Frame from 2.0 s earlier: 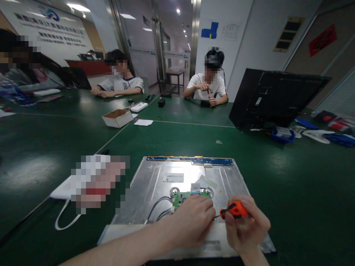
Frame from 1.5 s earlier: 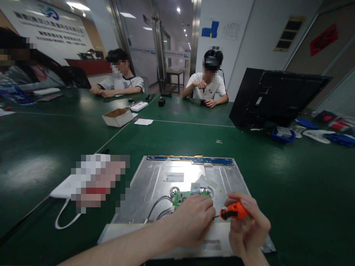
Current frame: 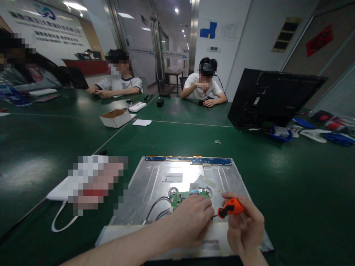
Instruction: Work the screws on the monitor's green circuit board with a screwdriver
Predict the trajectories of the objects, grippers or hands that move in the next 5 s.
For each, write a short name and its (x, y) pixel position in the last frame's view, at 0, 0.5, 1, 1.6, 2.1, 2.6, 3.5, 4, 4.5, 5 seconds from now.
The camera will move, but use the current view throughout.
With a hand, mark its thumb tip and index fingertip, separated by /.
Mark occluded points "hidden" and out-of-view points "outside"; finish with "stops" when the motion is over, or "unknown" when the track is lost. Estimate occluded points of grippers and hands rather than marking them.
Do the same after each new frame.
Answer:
right hand: (231, 215)/(236, 201) (225, 206)/(242, 207) (230, 216)/(232, 200) (224, 210)/(233, 201) (223, 207)/(230, 203) (226, 211)/(232, 200) (223, 211)/(231, 200) (223, 212)/(231, 200) (223, 208)/(236, 200) (223, 207)/(243, 205)

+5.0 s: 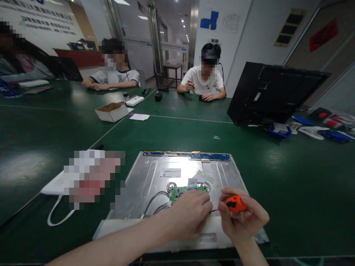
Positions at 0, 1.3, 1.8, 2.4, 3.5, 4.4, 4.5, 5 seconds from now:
right hand: (221, 202)/(241, 200) (226, 206)/(237, 192) (222, 202)/(240, 198) (224, 204)/(240, 195) (233, 211)/(238, 192) (224, 202)/(235, 193) (227, 203)/(232, 192) (225, 204)/(246, 200)

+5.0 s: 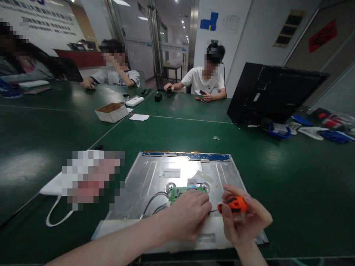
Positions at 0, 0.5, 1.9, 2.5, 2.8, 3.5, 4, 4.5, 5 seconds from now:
orange and black screwdriver: (229, 206) (224, 200) (224, 201) (222, 199) (228, 203) (225, 201) (228, 206) (228, 205) (227, 203)
right hand: (225, 204)/(244, 200) (229, 210)/(233, 189) (225, 209)/(231, 193) (223, 206)/(230, 188) (221, 204)/(237, 199) (226, 210)/(230, 193) (226, 209)/(238, 201) (224, 207)/(240, 198) (225, 203)/(237, 194)

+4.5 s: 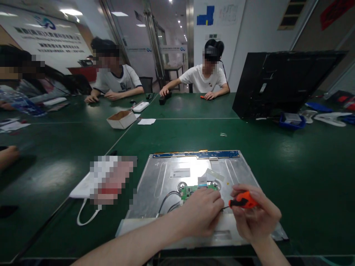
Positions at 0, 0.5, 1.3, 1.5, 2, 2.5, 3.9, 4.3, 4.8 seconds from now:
orange and black screwdriver: (240, 201) (239, 199) (238, 195) (239, 196) (234, 193) (236, 197) (236, 195) (239, 198) (236, 194)
right hand: (236, 202)/(251, 194) (237, 199)/(248, 189) (232, 199)/(249, 184) (234, 202)/(249, 188) (236, 200)/(240, 185) (233, 200)/(241, 187) (238, 203)/(245, 185) stops

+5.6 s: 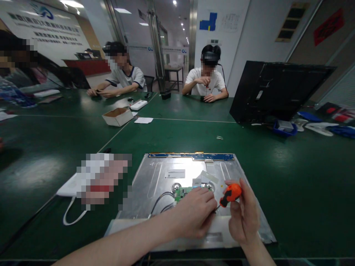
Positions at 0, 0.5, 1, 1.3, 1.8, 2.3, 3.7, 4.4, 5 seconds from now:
orange and black screwdriver: (229, 195) (230, 197) (233, 201) (234, 201) (233, 201) (230, 199) (230, 201) (230, 201) (233, 203)
right hand: (234, 204)/(239, 183) (227, 204)/(237, 191) (227, 201)/(245, 196) (229, 203)/(247, 197) (226, 204)/(246, 197) (233, 207)/(238, 191) (230, 209)/(239, 189) (230, 208)/(238, 190) (228, 203)/(243, 195)

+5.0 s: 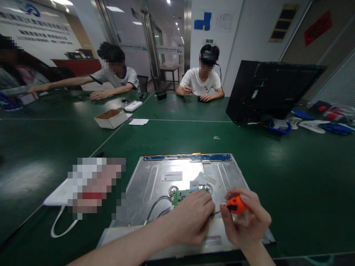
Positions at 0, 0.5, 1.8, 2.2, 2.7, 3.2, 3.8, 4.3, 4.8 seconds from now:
orange and black screwdriver: (232, 206) (228, 202) (228, 201) (252, 206) (243, 202) (240, 203) (252, 182) (273, 181) hidden
silver monitor panel with green circuit board: (187, 197) (187, 197) (187, 197) (187, 197) (187, 197) (194, 196) (230, 186) (248, 183) (260, 181)
left hand: (209, 222)/(213, 218) (210, 221)/(216, 216) (210, 219)/(217, 214) (211, 223)/(211, 213) (130, 232)/(140, 215) (131, 245)/(137, 213) (180, 237)/(187, 203) (209, 230)/(208, 197) (228, 221)/(220, 191)
right hand: (226, 206)/(242, 198) (227, 208)/(239, 193) (226, 209)/(235, 193) (250, 210)/(264, 192) (239, 201)/(235, 193) (236, 201)/(234, 199) (246, 178)/(245, 178) (270, 181)/(265, 177) unknown

